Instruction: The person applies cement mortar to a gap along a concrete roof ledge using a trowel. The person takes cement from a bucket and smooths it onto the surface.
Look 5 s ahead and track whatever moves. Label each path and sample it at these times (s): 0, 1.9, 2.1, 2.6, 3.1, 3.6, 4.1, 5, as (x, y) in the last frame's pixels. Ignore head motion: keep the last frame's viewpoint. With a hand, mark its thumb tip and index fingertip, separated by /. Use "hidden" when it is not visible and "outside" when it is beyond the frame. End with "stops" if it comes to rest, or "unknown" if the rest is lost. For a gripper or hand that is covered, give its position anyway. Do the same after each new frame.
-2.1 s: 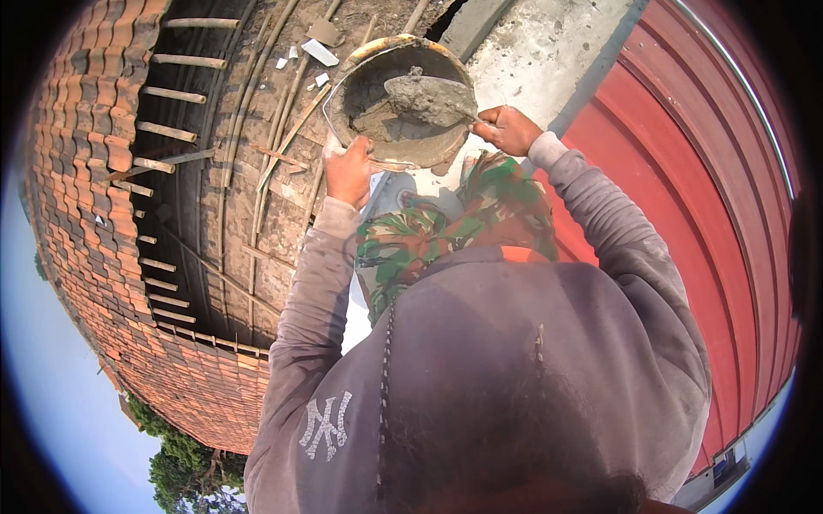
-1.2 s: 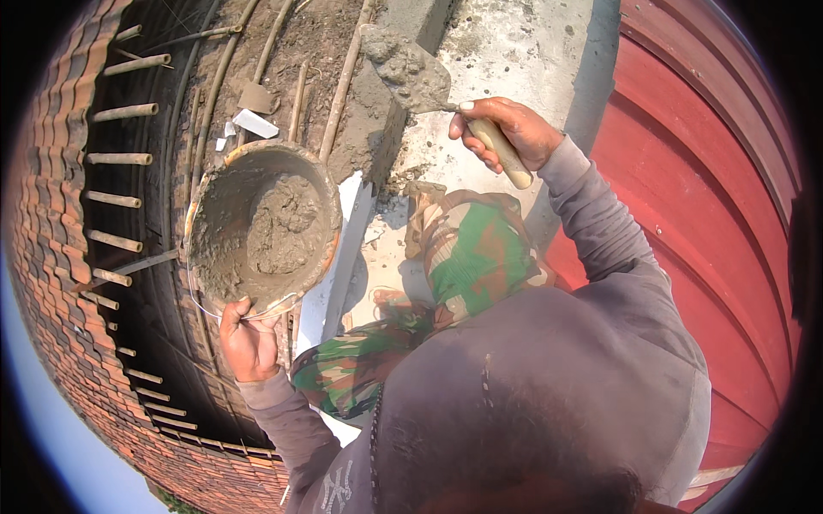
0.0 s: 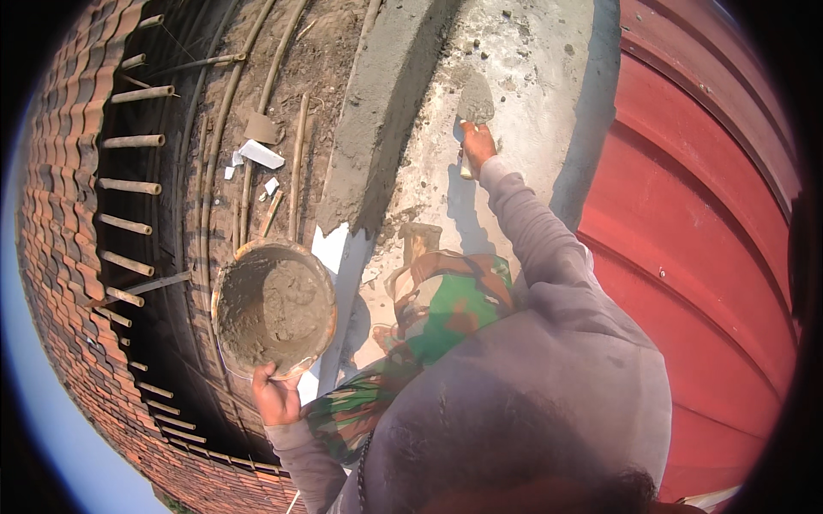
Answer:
round mortar bucket: (274, 310) (281, 308) (283, 312) (283, 310) (282, 306) (280, 305) (297, 314) (282, 304)
trowel with pale wooden handle: (472, 122) (453, 52) (447, 37) (436, 120) (438, 53) (359, 150) (338, 276) (433, 145)
left hand: (270, 366)/(271, 345) (273, 368)/(278, 357) (273, 373)/(278, 361) (276, 368)/(281, 358) (274, 363)/(282, 355) (277, 352)/(285, 348) (309, 343)/(311, 342) (278, 356)/(283, 357)
right hand: (463, 124)/(466, 127) (459, 47)/(451, 62) (456, 33)/(447, 48) (443, 114)/(436, 132) (445, 51)/(433, 70) (391, 194)/(408, 171) (351, 276)/(376, 258) (456, 139)/(442, 166)

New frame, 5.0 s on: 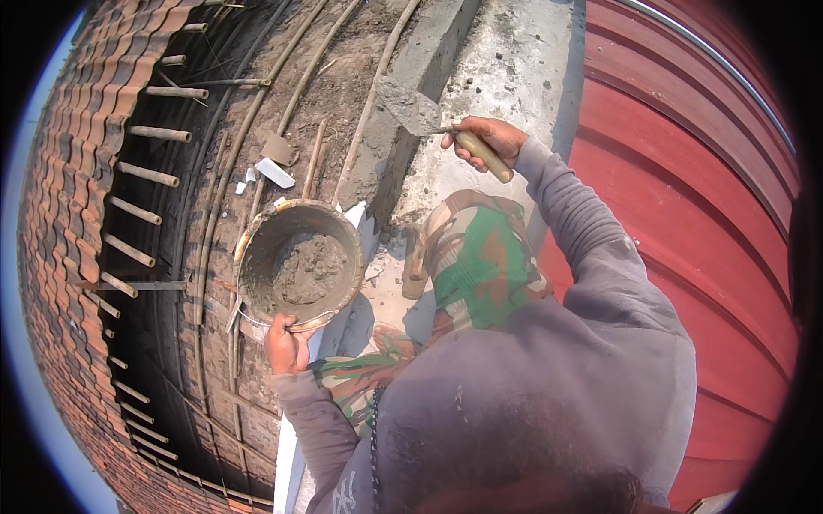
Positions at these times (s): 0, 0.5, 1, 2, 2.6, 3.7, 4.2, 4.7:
round mortar bucket: (298, 265) (288, 278) (283, 298) (291, 289) (291, 289) (294, 291) (295, 289) (299, 285)
trowel with pale wooden handle: (441, 128) (548, 52) (483, 82) (464, 58) (459, 59) (458, 63) (442, 127) (446, 74)
left hand: (285, 316)/(289, 318) (280, 331)/(286, 314) (274, 347)/(279, 332) (283, 335)/(285, 318) (286, 337)/(289, 320) (287, 342)/(290, 323) (289, 345)/(294, 328) (293, 340)/(297, 323)
right hand: (457, 124)/(447, 145) (533, 51)/(536, 53) (480, 85)/(477, 90) (469, 53)/(461, 59) (464, 56)/(457, 63) (465, 62)/(458, 69) (448, 125)/(441, 136) (454, 74)/(447, 81)

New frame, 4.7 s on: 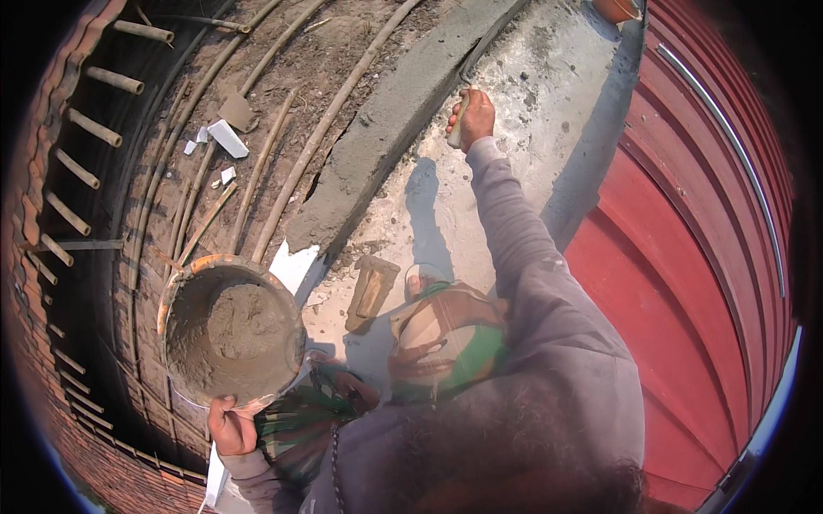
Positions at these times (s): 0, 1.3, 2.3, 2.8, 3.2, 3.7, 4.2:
round mortar bucket: (233, 332) (258, 308) (133, 416) hidden hidden (330, 7) (180, 140)
trowel with pale wooden handle: (464, 85) (287, 291) (183, 472) hidden hidden outside (543, 26)
left hand: (229, 401)/(232, 376) (263, 363)/(268, 363) (127, 461)/(140, 464) unknown
right hand: (475, 89)/(462, 94) (315, 280)/(319, 260) outside/(285, 493) unknown

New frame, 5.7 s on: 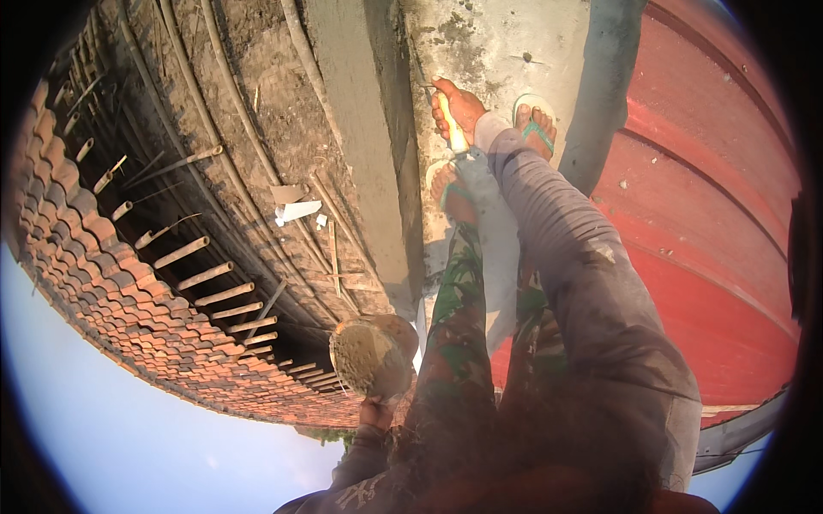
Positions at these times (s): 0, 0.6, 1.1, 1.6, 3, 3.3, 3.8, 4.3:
round mortar bucket: (373, 355) (378, 348) (377, 346) (372, 340) (361, 279) (362, 325) (351, 252) (343, 299)
trowel with pale wooden handle: (435, 96) (424, 31) (425, 90) (428, 23) (448, 251) (445, 260) (406, 273) (588, 123)
left hand: (378, 397)/(384, 381) (381, 390)/(386, 376) (381, 387)/(387, 375) (380, 383)/(386, 372) (356, 346)/(346, 325) (340, 369)/(300, 334) (345, 320)/(344, 309) (332, 352)/(337, 350)
right hand: (434, 81)/(439, 106) (420, 19)/(420, 41) (420, 83)/(425, 104) (420, 11)/(429, 33) (491, 304)/(520, 275) (476, 295)/(506, 269) (438, 302)/(456, 279) (575, 143)/(550, 126)

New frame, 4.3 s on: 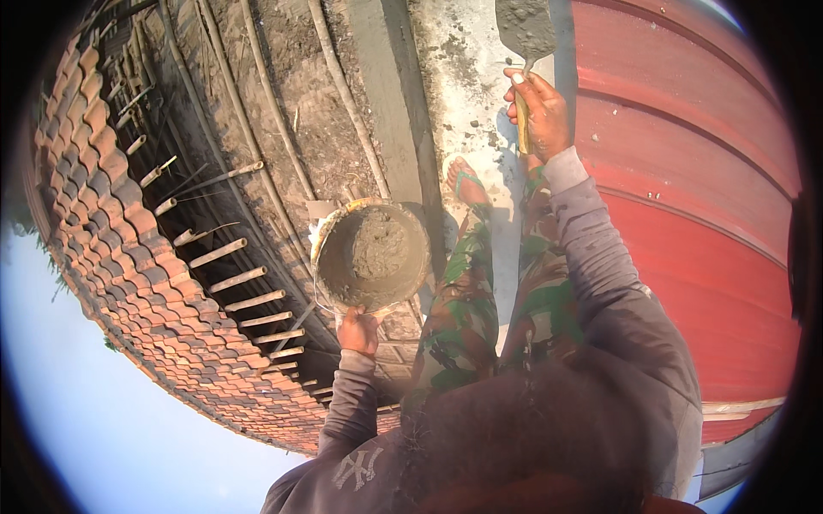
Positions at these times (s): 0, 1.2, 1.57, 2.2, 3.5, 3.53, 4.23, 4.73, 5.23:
round mortar bucket: (370, 256) (398, 309) (398, 302) (388, 257) (377, 210) (373, 213) (399, 370) (412, 358) (420, 347)
trowel with pale wooden handle: (526, 67) (427, 95) (437, 22) (475, 156) (445, 222) (446, 214) (432, 61) (432, 37) (431, 68)
left hand: (358, 306)/(362, 305) (393, 351)/(401, 340) (401, 352)/(403, 342) (376, 309)/(381, 307) (354, 275)/(361, 271) (353, 278)/(360, 275) (392, 399)/(394, 391) (418, 392)/(421, 380) (419, 381)/(423, 369)
right hand: (519, 78)/(506, 77) (428, 93)/(430, 106) (413, 23)/(411, 30) (475, 168)/(484, 180) (483, 252)/(498, 260) (486, 241)/(495, 254) (424, 59)/(431, 63) (429, 28)/(430, 43) (429, 59)/(434, 74)

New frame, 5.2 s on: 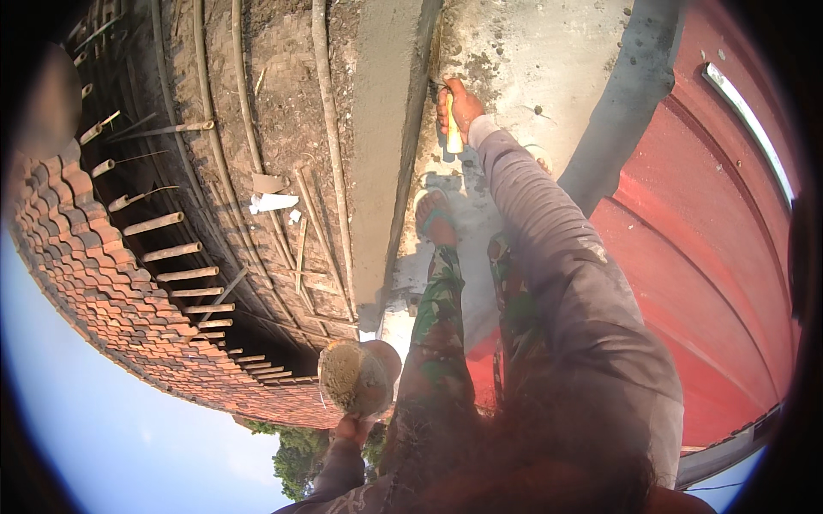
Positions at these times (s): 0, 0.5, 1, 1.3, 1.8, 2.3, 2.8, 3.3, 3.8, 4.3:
round mortar bucket: (358, 377) (352, 370) (360, 365) (355, 360) (346, 345) (343, 335) (327, 321) (321, 328) outside (316, 485)
trowel with pale wooden handle: (445, 93) (451, 61) (446, 99) (450, 82) (431, 199) (426, 192) (424, 198) (442, 393) (429, 495) (373, 507)
left hand: (355, 411)/(359, 398) (355, 406)/(359, 393) (357, 402)/(362, 391) (353, 398)/(358, 388) (345, 384)/(353, 376) (338, 375)/(345, 369) (319, 362)/(323, 361) (306, 359)/(312, 360) outside (308, 479)/(305, 480)
right hand: (446, 80)/(445, 102) (453, 44)/(452, 66) (445, 78)/(443, 100) (449, 65)/(447, 89) (433, 167)/(429, 191) (425, 169)/(417, 181) (426, 182)/(424, 199) (454, 427)/(475, 392) (447, 508)/(474, 485) outside/(421, 496)

